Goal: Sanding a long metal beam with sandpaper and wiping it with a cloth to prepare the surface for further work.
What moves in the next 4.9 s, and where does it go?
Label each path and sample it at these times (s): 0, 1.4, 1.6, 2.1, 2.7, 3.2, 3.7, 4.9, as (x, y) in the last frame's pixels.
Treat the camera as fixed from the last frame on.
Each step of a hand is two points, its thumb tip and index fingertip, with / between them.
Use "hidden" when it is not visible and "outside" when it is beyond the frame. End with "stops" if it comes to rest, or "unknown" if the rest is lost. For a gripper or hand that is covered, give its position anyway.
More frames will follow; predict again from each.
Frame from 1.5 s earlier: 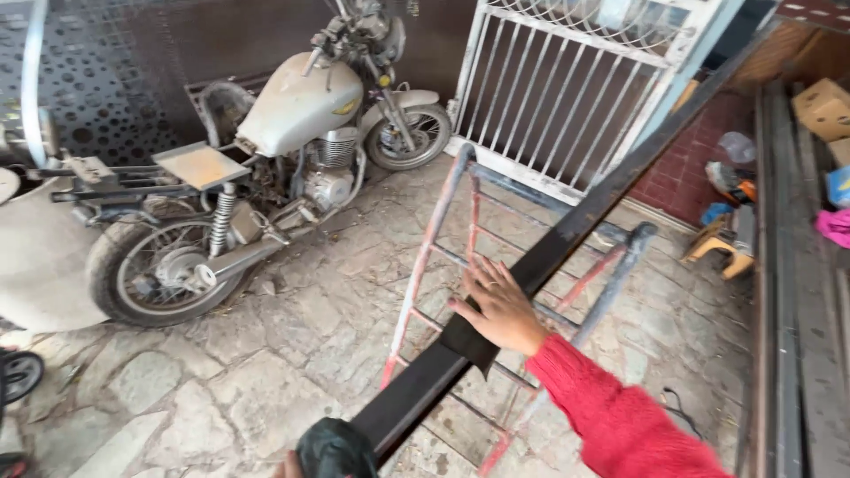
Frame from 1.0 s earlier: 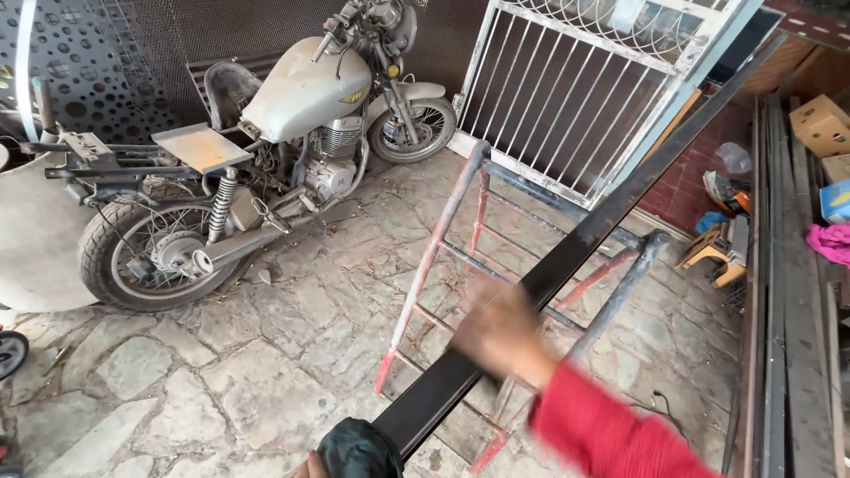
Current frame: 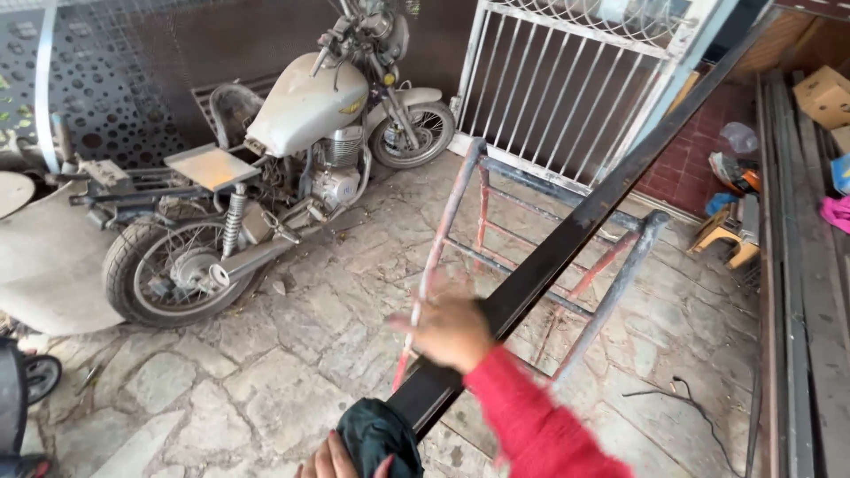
dark sandpaper sheet: (449, 348) (503, 339) (514, 309) (468, 341) (495, 354) (530, 300) (552, 281) (546, 283)
left hand: (393, 454)/(332, 431) (350, 440)/(339, 445) (350, 440)/(344, 445) (348, 440)/(340, 448) (354, 439)/(346, 451) (354, 439)/(346, 458) (349, 439)/(345, 469) (327, 456)/(341, 477)
right hand: (383, 316)/(415, 339) (461, 367)/(429, 323) (463, 307)/(456, 281) (410, 356)/(399, 342) (440, 384)/(428, 324) (484, 302)/(484, 264) (492, 284)/(487, 284) (514, 297)/(491, 259)

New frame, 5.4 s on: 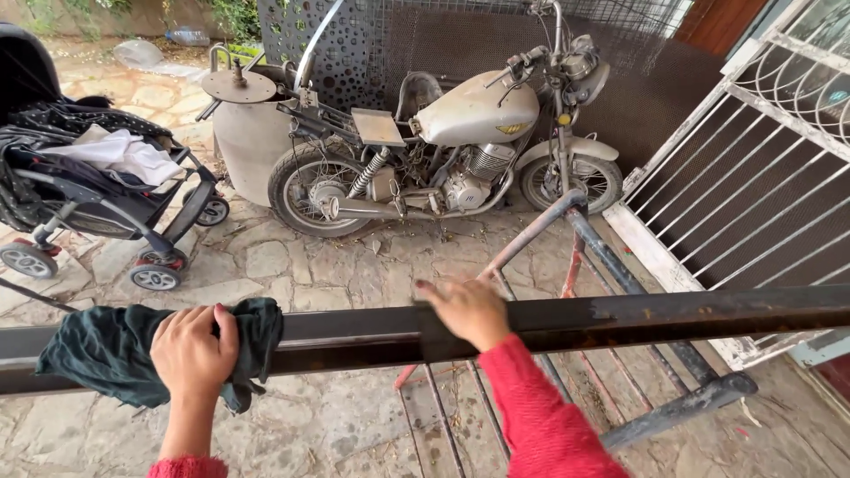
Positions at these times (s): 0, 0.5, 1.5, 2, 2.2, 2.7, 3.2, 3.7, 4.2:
dark sandpaper sheet: (452, 332) (459, 326) (478, 322) (510, 323) (448, 323) (472, 323) (507, 323) (540, 320) (538, 315)
right hand: (416, 282)/(447, 321) (409, 270)/(443, 294) (429, 312)/(452, 278) (456, 281)/(477, 269) (405, 271)/(425, 291) (418, 302)/(437, 276) (458, 303)/(478, 276) (488, 279)/(511, 274) (475, 267)/(500, 275)

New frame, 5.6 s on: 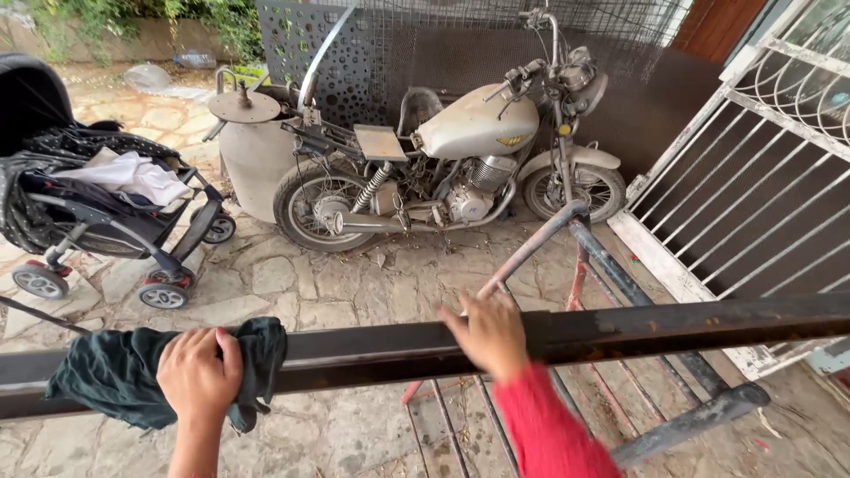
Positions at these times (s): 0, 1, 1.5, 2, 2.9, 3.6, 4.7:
dark sandpaper sheet: (507, 337) (559, 336) (565, 334) (552, 331) (541, 343) (548, 335) (560, 338)
right hand: (436, 306)/(453, 277) (502, 303)/(522, 284) (510, 292)/(520, 300) (484, 304)/(490, 278) (470, 325)/(500, 288) (489, 310)/(526, 284) (507, 316)/(541, 288)

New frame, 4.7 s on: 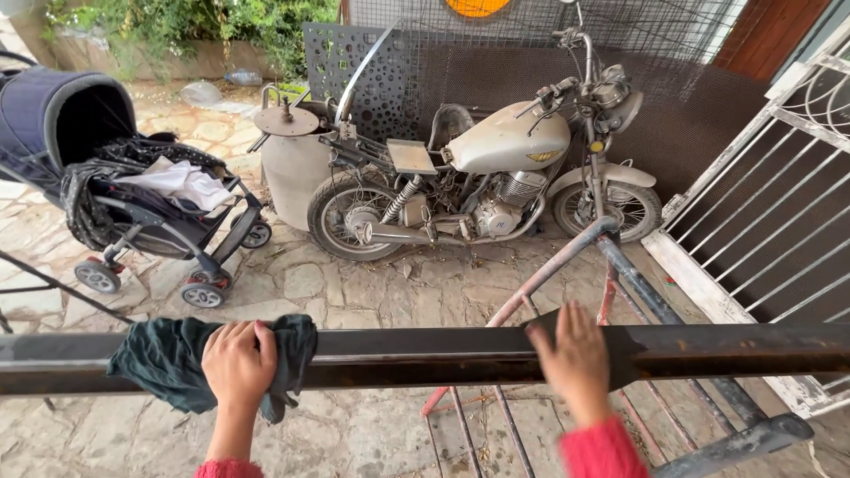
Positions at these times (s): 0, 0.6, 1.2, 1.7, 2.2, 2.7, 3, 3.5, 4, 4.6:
dark sandpaper sheet: (584, 351) (563, 345) (568, 352) (560, 344) (557, 342) (524, 349) (551, 342) (489, 351) (462, 347) (446, 346)
right hand: (531, 325)/(567, 300) (504, 317)/(541, 293) (508, 334)/(545, 305) (508, 307)/(546, 293) (497, 293)/(528, 287) (460, 308)/(489, 341) (494, 287)/(525, 304) (433, 308)/(454, 297) (411, 334)/(451, 299) (382, 296)/(417, 286)

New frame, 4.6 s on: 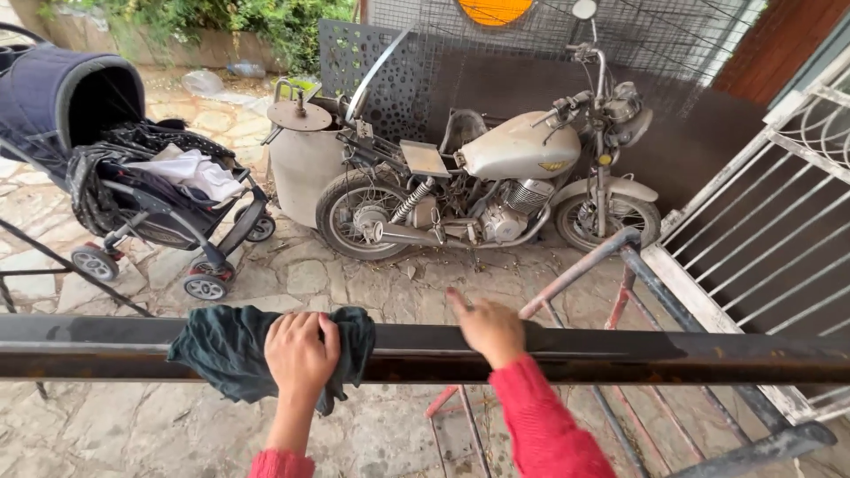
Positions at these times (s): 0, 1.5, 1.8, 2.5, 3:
dark sandpaper sheet: (505, 344) (491, 345) (483, 345) (552, 345) (562, 347)
right hand: (446, 293)/(471, 285) (437, 306)/(470, 297) (431, 313)/(459, 293) (496, 296)/(500, 283) (520, 327)/(541, 299)

